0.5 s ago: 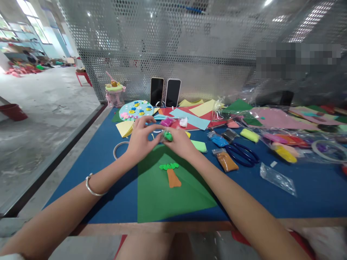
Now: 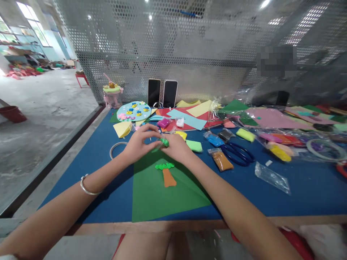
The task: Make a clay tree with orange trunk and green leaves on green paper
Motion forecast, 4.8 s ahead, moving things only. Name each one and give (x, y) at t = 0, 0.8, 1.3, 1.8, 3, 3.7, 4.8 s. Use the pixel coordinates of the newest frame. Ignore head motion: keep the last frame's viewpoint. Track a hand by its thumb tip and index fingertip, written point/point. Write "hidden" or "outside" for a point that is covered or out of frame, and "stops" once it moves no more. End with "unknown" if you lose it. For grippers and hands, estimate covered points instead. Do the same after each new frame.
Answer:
bright green clay packet: (165, 142) (169, 135) (183, 134) (195, 133) stops
pale green clay packet: (194, 146) (194, 146) (194, 146) (194, 146) (177, 139) (175, 145) (174, 136)
small green clay lump: hidden (128, 118) (144, 123) (154, 130) hidden hidden (167, 155)
left hand: (161, 141)/(163, 139) (132, 113)/(132, 114) (148, 126)/(145, 122) (153, 131)/(153, 129) (174, 141)/(171, 142) (178, 142)/(172, 143) (174, 138)/(172, 144)
right hand: (159, 144)/(158, 143) (161, 137)/(164, 134) (178, 129)/(180, 123) (177, 136)/(174, 130) (176, 143)/(182, 136) (175, 144)/(178, 148) (175, 139)/(181, 145)

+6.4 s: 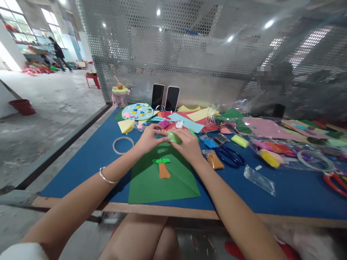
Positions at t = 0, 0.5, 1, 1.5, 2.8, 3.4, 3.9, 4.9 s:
pale green clay packet: (173, 137) (174, 136) (187, 136) (194, 146) stops
left hand: (168, 139)/(167, 137) (161, 128)/(161, 129) (156, 138)/(155, 139) (158, 129)/(158, 131) (163, 130)/(162, 129) (165, 131)/(162, 126) (166, 134)/(165, 131) (162, 132)/(162, 130)
right hand: (170, 140)/(168, 131) (171, 138)/(171, 128) (186, 139)/(184, 128) (169, 134)/(167, 129) (164, 131)/(166, 128) (165, 130)/(164, 128) (164, 133)/(165, 130) (162, 134)/(163, 126)

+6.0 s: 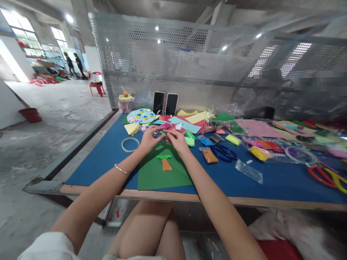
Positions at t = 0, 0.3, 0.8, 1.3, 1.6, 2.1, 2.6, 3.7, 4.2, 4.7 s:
left hand: (166, 135)/(165, 129) (165, 133)/(164, 132) (160, 128)/(160, 131) (166, 135)/(164, 133) (164, 134)/(163, 134) (164, 135)/(163, 134) (161, 137)/(167, 131) (163, 130)/(165, 131) (164, 131)/(164, 132) (166, 133)/(164, 133)

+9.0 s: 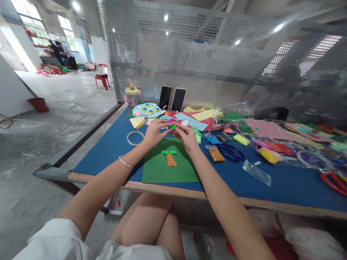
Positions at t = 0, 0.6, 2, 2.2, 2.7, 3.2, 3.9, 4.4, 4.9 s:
left hand: (172, 129)/(174, 125) (172, 125)/(175, 123) (173, 132)/(175, 124) (171, 131)/(175, 126) (171, 132)/(174, 130) (175, 133)/(176, 126) (171, 127)/(174, 129) (172, 128)/(169, 131) (175, 130)/(178, 126)
right hand: (174, 128)/(172, 122) (178, 126)/(175, 127) (173, 129)/(171, 130) (174, 128)/(170, 130) (171, 128)/(169, 131) (178, 123)/(171, 130) (178, 124)/(168, 129) (168, 132)/(166, 136) (178, 124)/(169, 127)

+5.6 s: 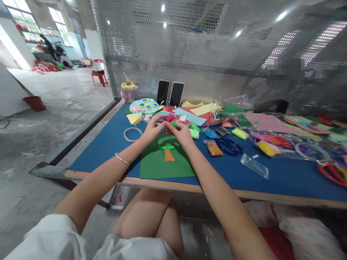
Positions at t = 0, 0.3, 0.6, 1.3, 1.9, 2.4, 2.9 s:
left hand: (167, 122)/(170, 117) (167, 121)/(169, 117) (167, 122)/(170, 118) (173, 131)/(174, 124) (169, 128)/(171, 123) (170, 128)/(170, 124) (155, 112)/(155, 109)
right hand: (168, 122)/(166, 128) (171, 120)/(165, 128) (175, 116)/(168, 130) (177, 116)/(167, 129) (170, 123)/(167, 121) (168, 124)/(168, 126) (177, 122)/(177, 123)

